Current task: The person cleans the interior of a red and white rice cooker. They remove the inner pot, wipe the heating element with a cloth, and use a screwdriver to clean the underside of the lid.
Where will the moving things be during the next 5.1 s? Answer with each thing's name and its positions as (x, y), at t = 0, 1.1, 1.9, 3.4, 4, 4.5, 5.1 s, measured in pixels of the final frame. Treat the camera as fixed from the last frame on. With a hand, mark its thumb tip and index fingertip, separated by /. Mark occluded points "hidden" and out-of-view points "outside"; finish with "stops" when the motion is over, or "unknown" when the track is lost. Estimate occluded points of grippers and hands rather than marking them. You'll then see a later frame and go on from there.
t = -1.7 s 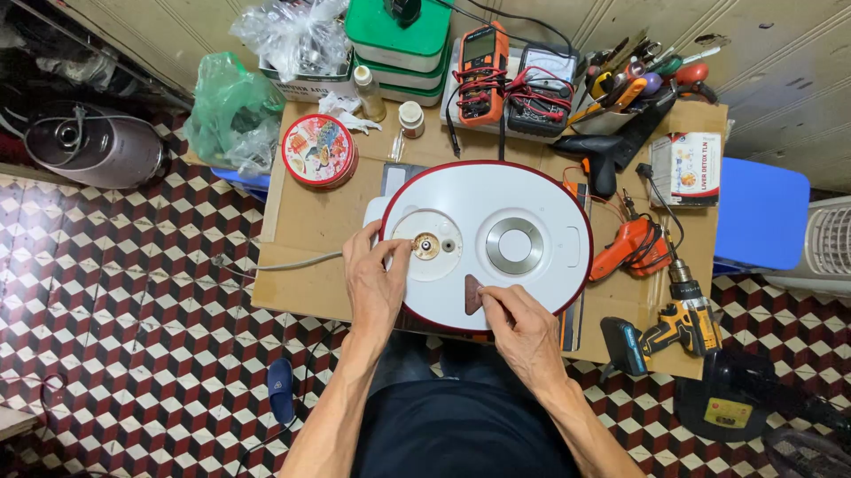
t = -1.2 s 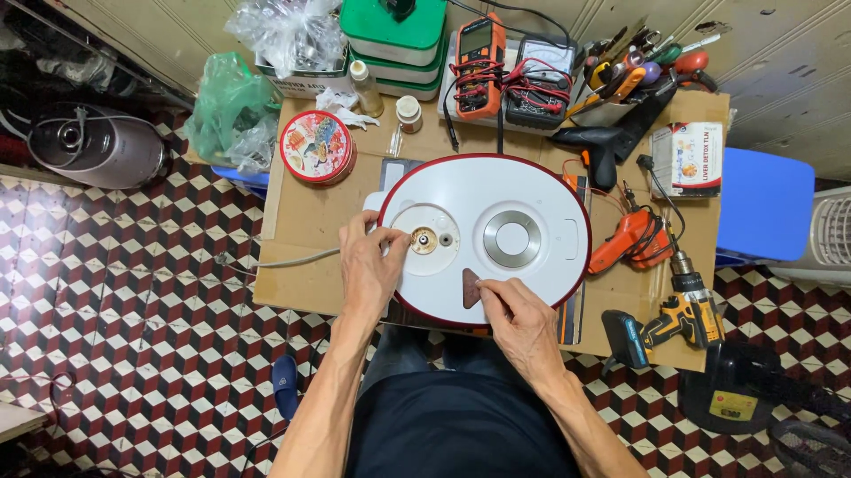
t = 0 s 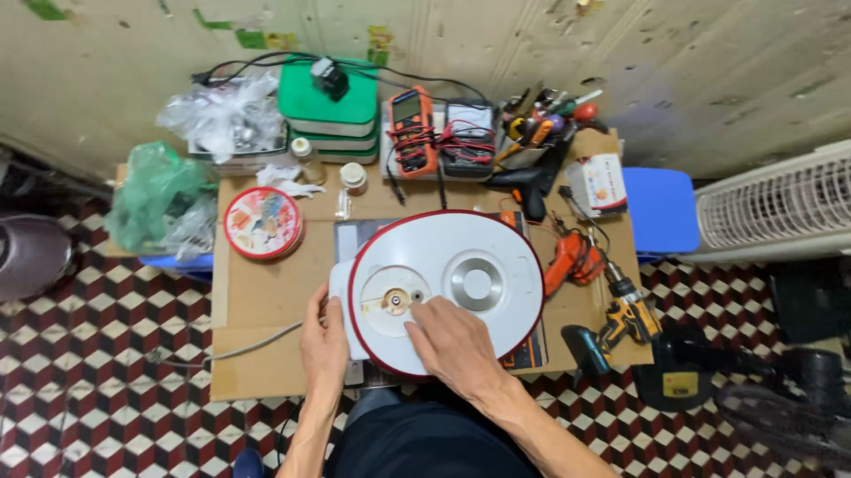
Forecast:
red and white rice cooker: (444, 295) (433, 292) (433, 292) (428, 292) (427, 297) stops
left hand: (334, 300)/(330, 286) (332, 291)/(329, 275) (334, 293)/(328, 278) (472, 319)/(501, 261) (488, 316)/(487, 258) (492, 320)/(467, 279) (504, 323)/(479, 261)
right hand: (411, 330)/(414, 313) (515, 284)/(545, 260) (495, 318)/(508, 281) (539, 295)/(546, 273) (500, 312)/(545, 274) (525, 308)/(544, 272) (523, 308)/(526, 278)

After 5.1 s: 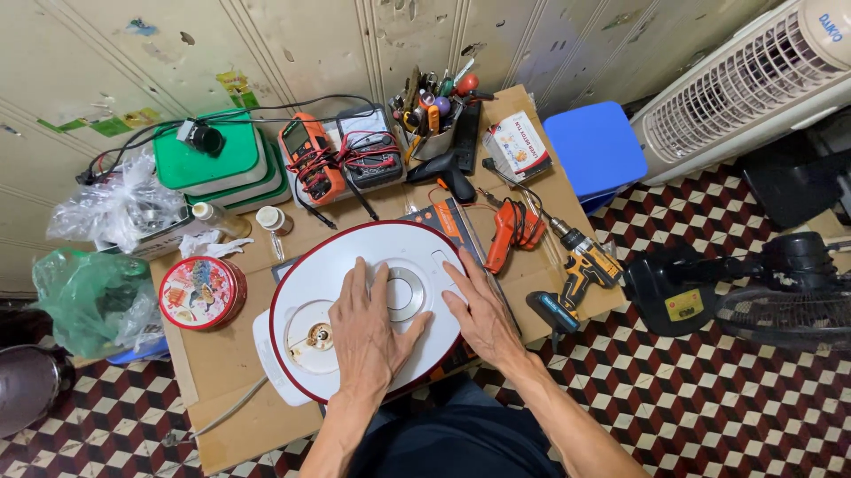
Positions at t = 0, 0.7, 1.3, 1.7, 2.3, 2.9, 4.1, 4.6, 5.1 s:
red and white rice cooker: (371, 312) (350, 315) (324, 339) (291, 331) stops
blue plastic bag: hidden (385, 314) (352, 319) (363, 290) (433, 289) (405, 282) outside (205, 448) (121, 414)
left hand: (427, 318)/(381, 267) (361, 400)/(237, 352) (262, 462)/(104, 473) outside (407, 309)/(379, 280) (402, 286)/(403, 277) outside outside outside
right hand: (447, 296)/(446, 264) (463, 255)/(447, 217) (355, 350)/(364, 273) (397, 284)/(389, 265) (453, 268)/(436, 268) (416, 286)/(400, 261) outside outside (261, 399)/(267, 360)

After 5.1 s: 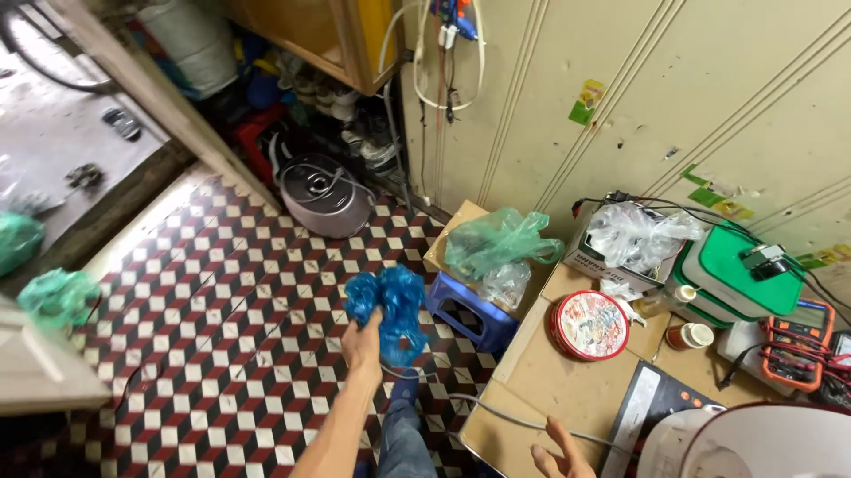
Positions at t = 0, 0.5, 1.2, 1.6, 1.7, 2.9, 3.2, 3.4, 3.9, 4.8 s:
red and white rice cooker: (751, 445) (751, 445) (751, 445) (751, 445) (751, 445) outside outside outside outside outside
blue plastic bag: (390, 308) (396, 197) (404, 240) stops
left hand: (379, 311)/(371, 314) (420, 289)/(426, 285) (481, 342)/(482, 364) (563, 400)/(569, 415) (591, 413)/(595, 440) outside outside outside outside outside
right hand: (535, 448)/(555, 421) (520, 461)/(543, 442) (527, 462)/(551, 455) outside outside outside outside outside outside outside/(742, 473)

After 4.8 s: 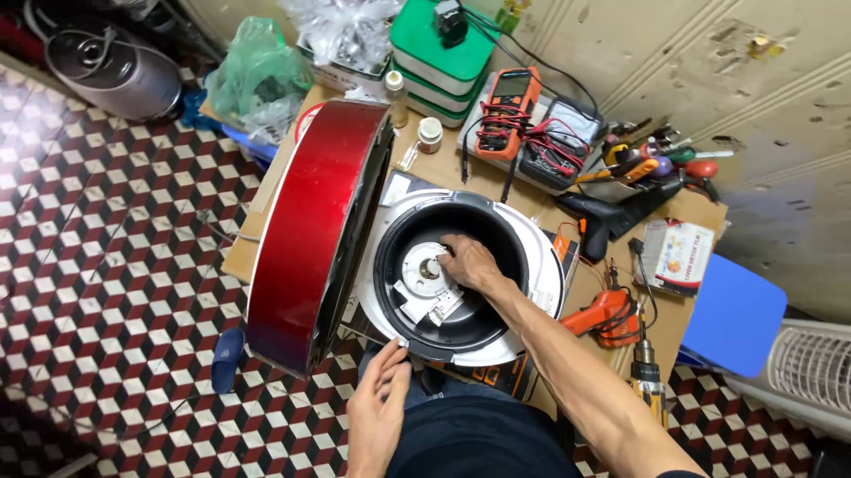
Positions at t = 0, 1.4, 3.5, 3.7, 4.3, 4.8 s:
round white plastic valve cover: (427, 270) (454, 288) (516, 308) (545, 294) (549, 317) (602, 336)
white and red medicine box: (674, 255) (674, 255) (709, 207) (734, 207) (715, 215) (715, 215)
orange soldering gun: (606, 317) (606, 317) (606, 317) (606, 317) (610, 313) (696, 293)
left hand: (405, 365)/(394, 341) (435, 281)/(453, 272) (495, 322)/(493, 308) (534, 278)/(535, 274) (531, 301)/(537, 294) (592, 321)/(594, 324)
right hand: (442, 258)/(444, 240) (527, 290)/(518, 279) (665, 226)/(733, 216) (692, 226)/(740, 225) (572, 308)/(569, 314) (660, 308)/(658, 316)

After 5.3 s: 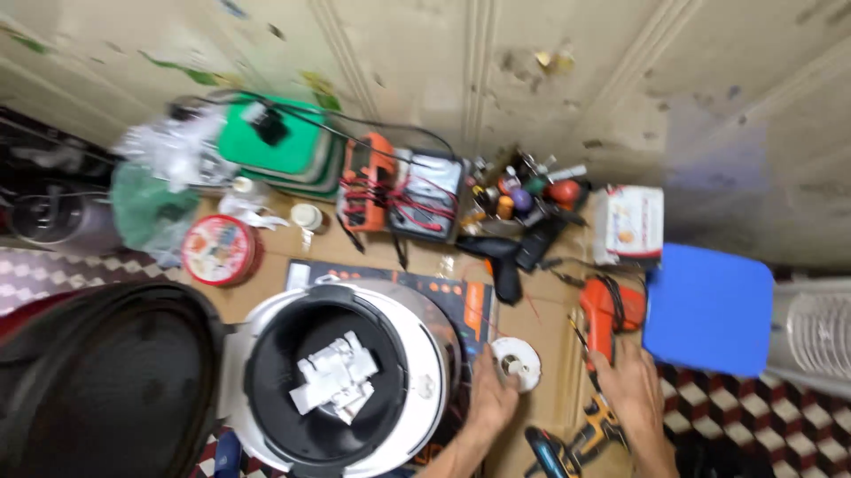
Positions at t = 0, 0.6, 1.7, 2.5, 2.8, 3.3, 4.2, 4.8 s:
small black and grey camera: (265, 121) (265, 121) (418, 336) (387, 342) (369, 358) (357, 358) (342, 325) (274, 132)
left hand: (512, 374)/(487, 348) (311, 128)/(253, 134) (387, 333)/(429, 322) (357, 353)/(384, 308) (329, 326)/(384, 318) (349, 328)/(389, 327) (321, 323)/(363, 286) (288, 135)/(256, 117)
right hand: (592, 351)/(619, 343) (414, 361)/(428, 325) (425, 359)/(448, 298) (415, 345)/(424, 322) (389, 382)/(395, 324) (361, 396)/(352, 338) (327, 342)/(370, 334) (412, 346)/(440, 316)

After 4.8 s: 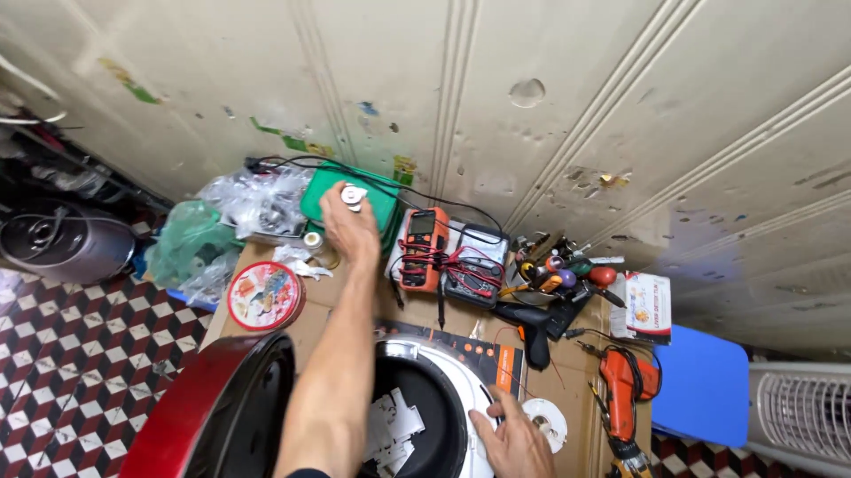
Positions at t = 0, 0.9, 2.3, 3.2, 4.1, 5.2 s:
flat white plastic latch plate: (392, 428) (404, 425) (424, 454) outside outside (561, 454)
small white plastic clip: hidden hidden hidden (449, 459) (449, 459) (432, 428)
left hand: (365, 200)/(340, 182) (409, 447)/(388, 390) (409, 446)/(409, 429) outside/(578, 472) (558, 421)/(562, 422) (431, 449)/(419, 427)
right hand: (476, 414)/(497, 383) (464, 447)/(466, 430) (466, 439)/(465, 419) outside (636, 477)/(641, 475) (595, 472)/(605, 452)

